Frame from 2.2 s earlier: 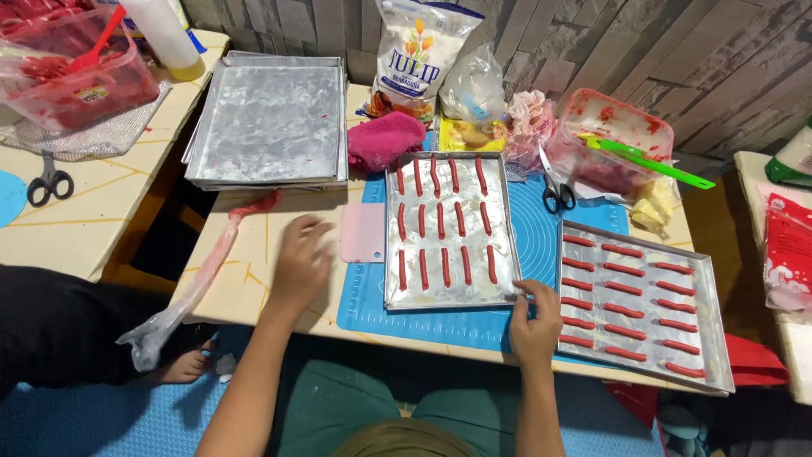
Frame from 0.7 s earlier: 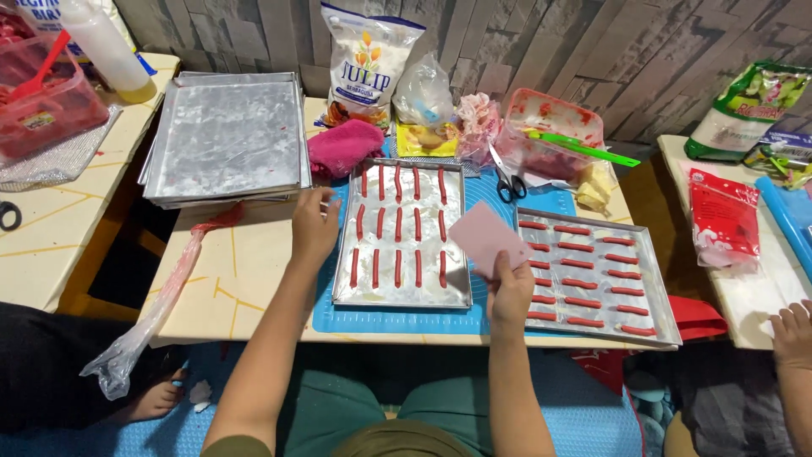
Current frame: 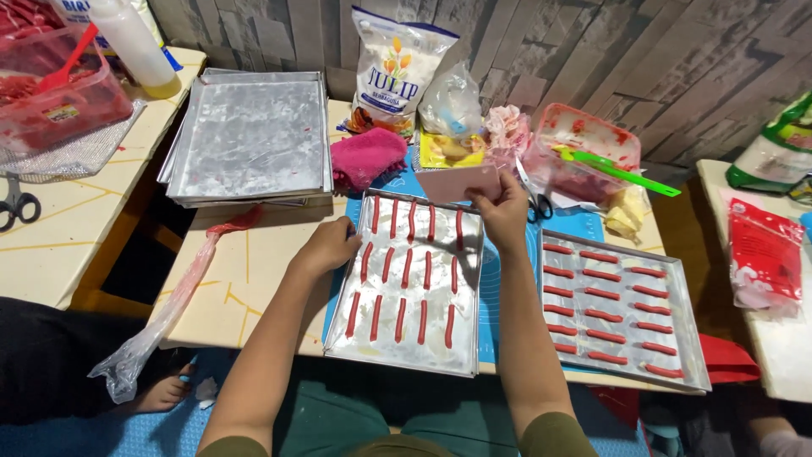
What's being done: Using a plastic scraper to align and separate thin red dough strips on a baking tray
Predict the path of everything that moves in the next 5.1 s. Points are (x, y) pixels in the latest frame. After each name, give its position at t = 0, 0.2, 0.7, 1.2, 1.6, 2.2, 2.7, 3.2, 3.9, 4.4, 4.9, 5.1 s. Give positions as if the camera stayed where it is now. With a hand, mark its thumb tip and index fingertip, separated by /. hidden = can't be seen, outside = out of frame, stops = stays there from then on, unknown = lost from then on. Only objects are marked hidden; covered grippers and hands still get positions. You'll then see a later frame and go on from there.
pink plastic dough scraper: (457, 184) (451, 202) (457, 236) (466, 230) (457, 236) (467, 229) (486, 210) (459, 212) (453, 209) (448, 229) (448, 228) (454, 223)
left hand: (359, 239)/(350, 236) (361, 204)/(352, 200) (363, 200)/(362, 191) (363, 204)/(366, 194) (363, 206)/(366, 196) (362, 207)/(364, 198) (361, 208)/(364, 198) (361, 214)/(361, 202) stops
right hand: (465, 191)/(479, 178) (458, 208)/(469, 193) (459, 246)/(465, 237) (470, 241)/(472, 233) (466, 244)/(470, 238) (471, 238)/(475, 232) (488, 219)/(498, 214) (461, 215)/(468, 199) (457, 213)/(460, 213) (464, 234)/(461, 229) (459, 231)/(460, 229) (463, 228)/(466, 225)

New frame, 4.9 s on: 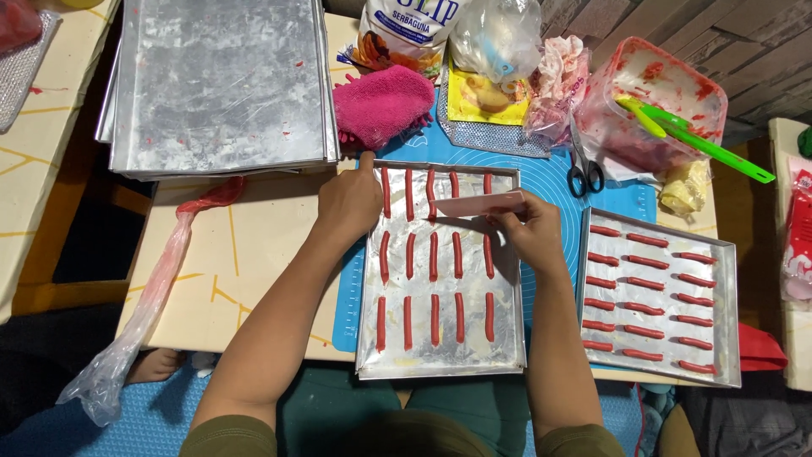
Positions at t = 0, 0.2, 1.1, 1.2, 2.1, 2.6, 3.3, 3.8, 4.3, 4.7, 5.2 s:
pink plastic dough scraper: (480, 203) (489, 199) (488, 207) (493, 202) (466, 214) (472, 210) (460, 212) (459, 210) (464, 207) (466, 206) (474, 208)
right hand: (493, 208)/(495, 206) (499, 206)/(504, 203) (504, 207)/(503, 207) (504, 207)/(504, 206) (481, 218)/(481, 214) (481, 219)/(487, 210) (471, 218)/(475, 213) (469, 221)/(474, 214) (470, 219)/(479, 210) (468, 219)/(479, 209) (485, 219)/(489, 210)

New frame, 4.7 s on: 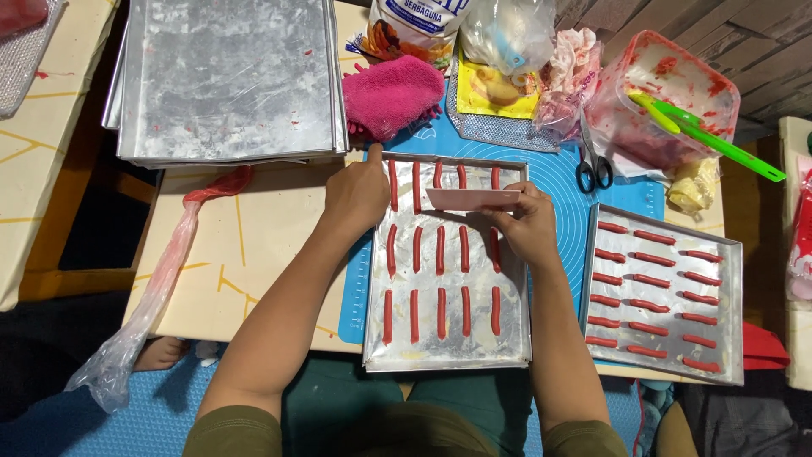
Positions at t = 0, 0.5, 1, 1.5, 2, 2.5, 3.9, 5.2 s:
pink plastic dough scraper: (473, 198) (482, 200) (521, 170) (473, 185) (471, 187) (461, 194) (463, 195) (507, 174)
left hand: (375, 172)/(375, 153) (374, 174)/(373, 152) (374, 172)/(373, 152) (374, 174)/(373, 153) (374, 174)/(374, 152) (374, 174)/(374, 153) (437, 218)/(424, 176) (430, 222)/(431, 178)
right hand: (476, 212)/(487, 201) (492, 212)/(496, 202) (521, 187)/(528, 185) (478, 198)/(486, 143) (479, 203)/(486, 142) (466, 209)/(476, 149) (467, 208)/(479, 148) (511, 192)/(538, 129)

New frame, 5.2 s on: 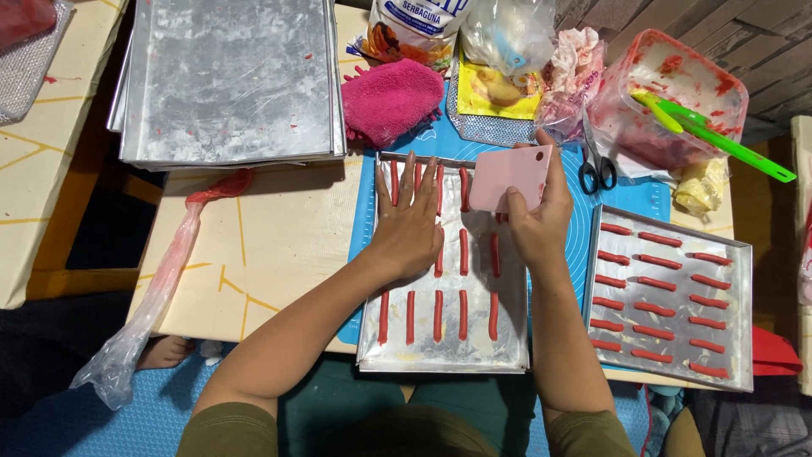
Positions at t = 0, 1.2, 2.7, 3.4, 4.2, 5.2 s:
pink plastic dough scraper: (510, 178) (536, 158) (459, 193) (446, 202) (446, 192) (443, 193)
left hand: (433, 225)/(434, 181) (470, 269)/(438, 214) (390, 153)/(405, 148) (407, 169)/(410, 177) (392, 155)/(396, 172) (400, 176)/(425, 170)
right hand: (514, 195)/(542, 132) (561, 165)/(570, 143) (472, 197)/(480, 189) (460, 209)/(473, 203) (456, 205)/(466, 189) (457, 199)/(462, 186)

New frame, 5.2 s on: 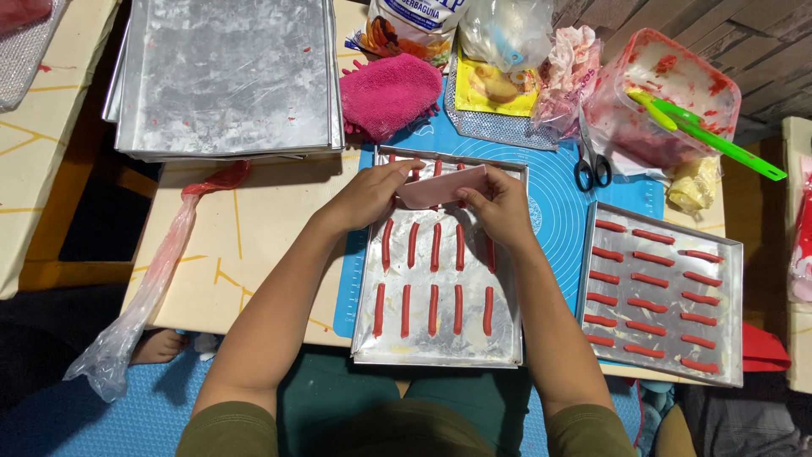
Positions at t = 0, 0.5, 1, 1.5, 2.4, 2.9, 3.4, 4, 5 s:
pink plastic dough scraper: (441, 188) (462, 174) (492, 162) (439, 192) (446, 192) (468, 173) (499, 152) stops
left hand: (398, 171)/(424, 164) (394, 156)/(418, 149) (416, 197)/(414, 169) (394, 152)/(405, 148) (416, 178)/(429, 170) (410, 168)/(428, 145) (421, 203)/(436, 166) (415, 203)/(430, 161) (418, 202)/(428, 155)
right hand: (456, 194)/(460, 181) (476, 179)/(486, 172) (500, 166)/(511, 162) (454, 198)/(458, 187) (451, 196)/(454, 188) (479, 181)/(491, 175) (504, 160)/(515, 160) stops

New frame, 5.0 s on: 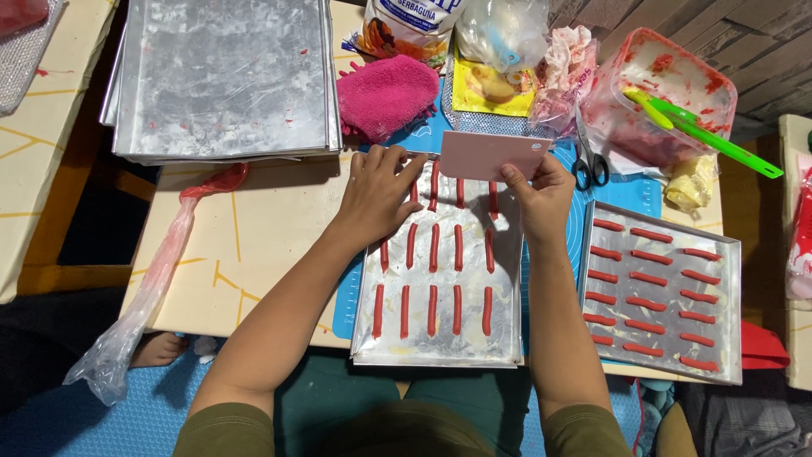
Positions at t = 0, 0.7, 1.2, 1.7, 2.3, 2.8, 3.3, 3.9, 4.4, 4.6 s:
left hand: (416, 204)/(426, 157) (422, 185)/(418, 150) (391, 197)/(390, 181) (393, 210)/(378, 187) (397, 207)/(377, 187) (395, 205)/(378, 185) (394, 187)/(374, 178) (393, 200)/(375, 178) (396, 200)/(377, 181) (403, 178)/(385, 178)

